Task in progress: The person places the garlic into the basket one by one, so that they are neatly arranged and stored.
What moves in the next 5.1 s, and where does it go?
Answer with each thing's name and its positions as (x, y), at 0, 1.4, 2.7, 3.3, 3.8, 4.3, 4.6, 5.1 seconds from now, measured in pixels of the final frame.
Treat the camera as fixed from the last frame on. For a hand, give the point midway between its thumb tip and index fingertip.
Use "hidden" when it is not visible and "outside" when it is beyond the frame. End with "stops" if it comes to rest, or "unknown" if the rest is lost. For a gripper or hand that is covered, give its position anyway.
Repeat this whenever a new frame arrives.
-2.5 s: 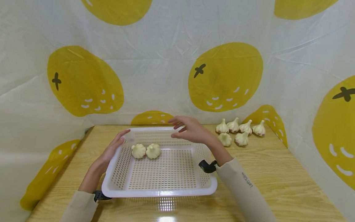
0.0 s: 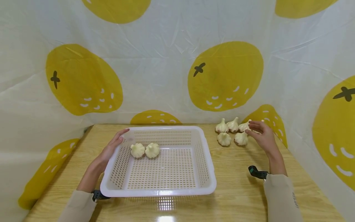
white garlic bulb: (241, 139) (239, 139) (242, 125) (236, 121) (229, 120) (221, 120) (215, 121) (205, 121)
right hand: (252, 126) (246, 136) (247, 123) (241, 119) (234, 118) (225, 119) (220, 120) (209, 120)

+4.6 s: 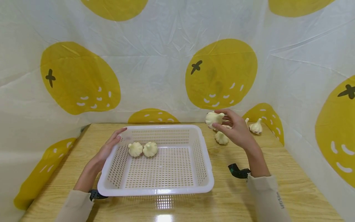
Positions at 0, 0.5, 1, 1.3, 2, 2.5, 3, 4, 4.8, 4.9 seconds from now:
white garlic bulb: (213, 120) (203, 120) (189, 117) (177, 120) (164, 137) (163, 144) (165, 148) stops
right hand: (218, 118) (207, 119) (192, 117) (179, 121) (165, 136) (165, 144) (168, 147) stops

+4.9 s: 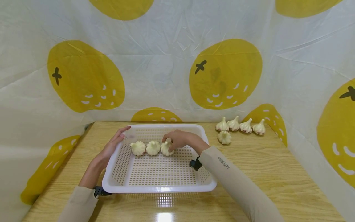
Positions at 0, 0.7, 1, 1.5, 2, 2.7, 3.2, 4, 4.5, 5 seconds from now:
right hand: (169, 148) (169, 148) (169, 146) (171, 140) (179, 131) (203, 122) (221, 122) (229, 130) (228, 135) (229, 137)

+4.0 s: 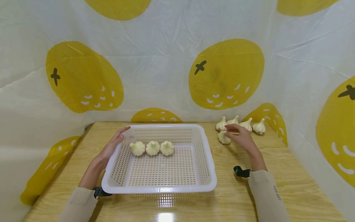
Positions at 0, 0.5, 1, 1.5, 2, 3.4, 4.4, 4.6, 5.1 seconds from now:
white garlic bulb: (224, 138) (224, 139) (225, 140) (226, 140) (226, 137) (222, 125) (208, 127) (205, 128) (197, 127)
right hand: (229, 130) (228, 135) (229, 137) (229, 136) (229, 133) (225, 121) (210, 125) (207, 126) (199, 125)

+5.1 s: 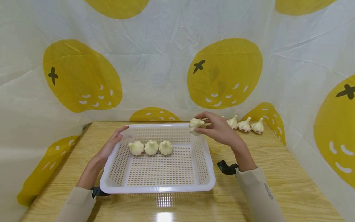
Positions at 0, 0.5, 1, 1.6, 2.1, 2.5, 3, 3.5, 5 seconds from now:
white garlic bulb: (196, 126) (189, 127) (184, 133) (181, 139) (182, 146) stops
right hand: (198, 125) (191, 127) (184, 131) (183, 139) (183, 145) (181, 147) (181, 148) (182, 147) (209, 124)

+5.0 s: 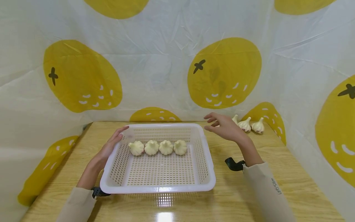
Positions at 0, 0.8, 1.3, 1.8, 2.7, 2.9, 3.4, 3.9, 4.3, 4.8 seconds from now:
white garlic bulb: (258, 127) (258, 127) (258, 127) (257, 128) (259, 131) (259, 131) (259, 125) (250, 118) (235, 116) (216, 115)
right hand: (208, 123) (250, 122) (263, 127) (260, 125) (266, 124) (267, 125) (267, 121) (257, 114) (240, 112) (222, 113)

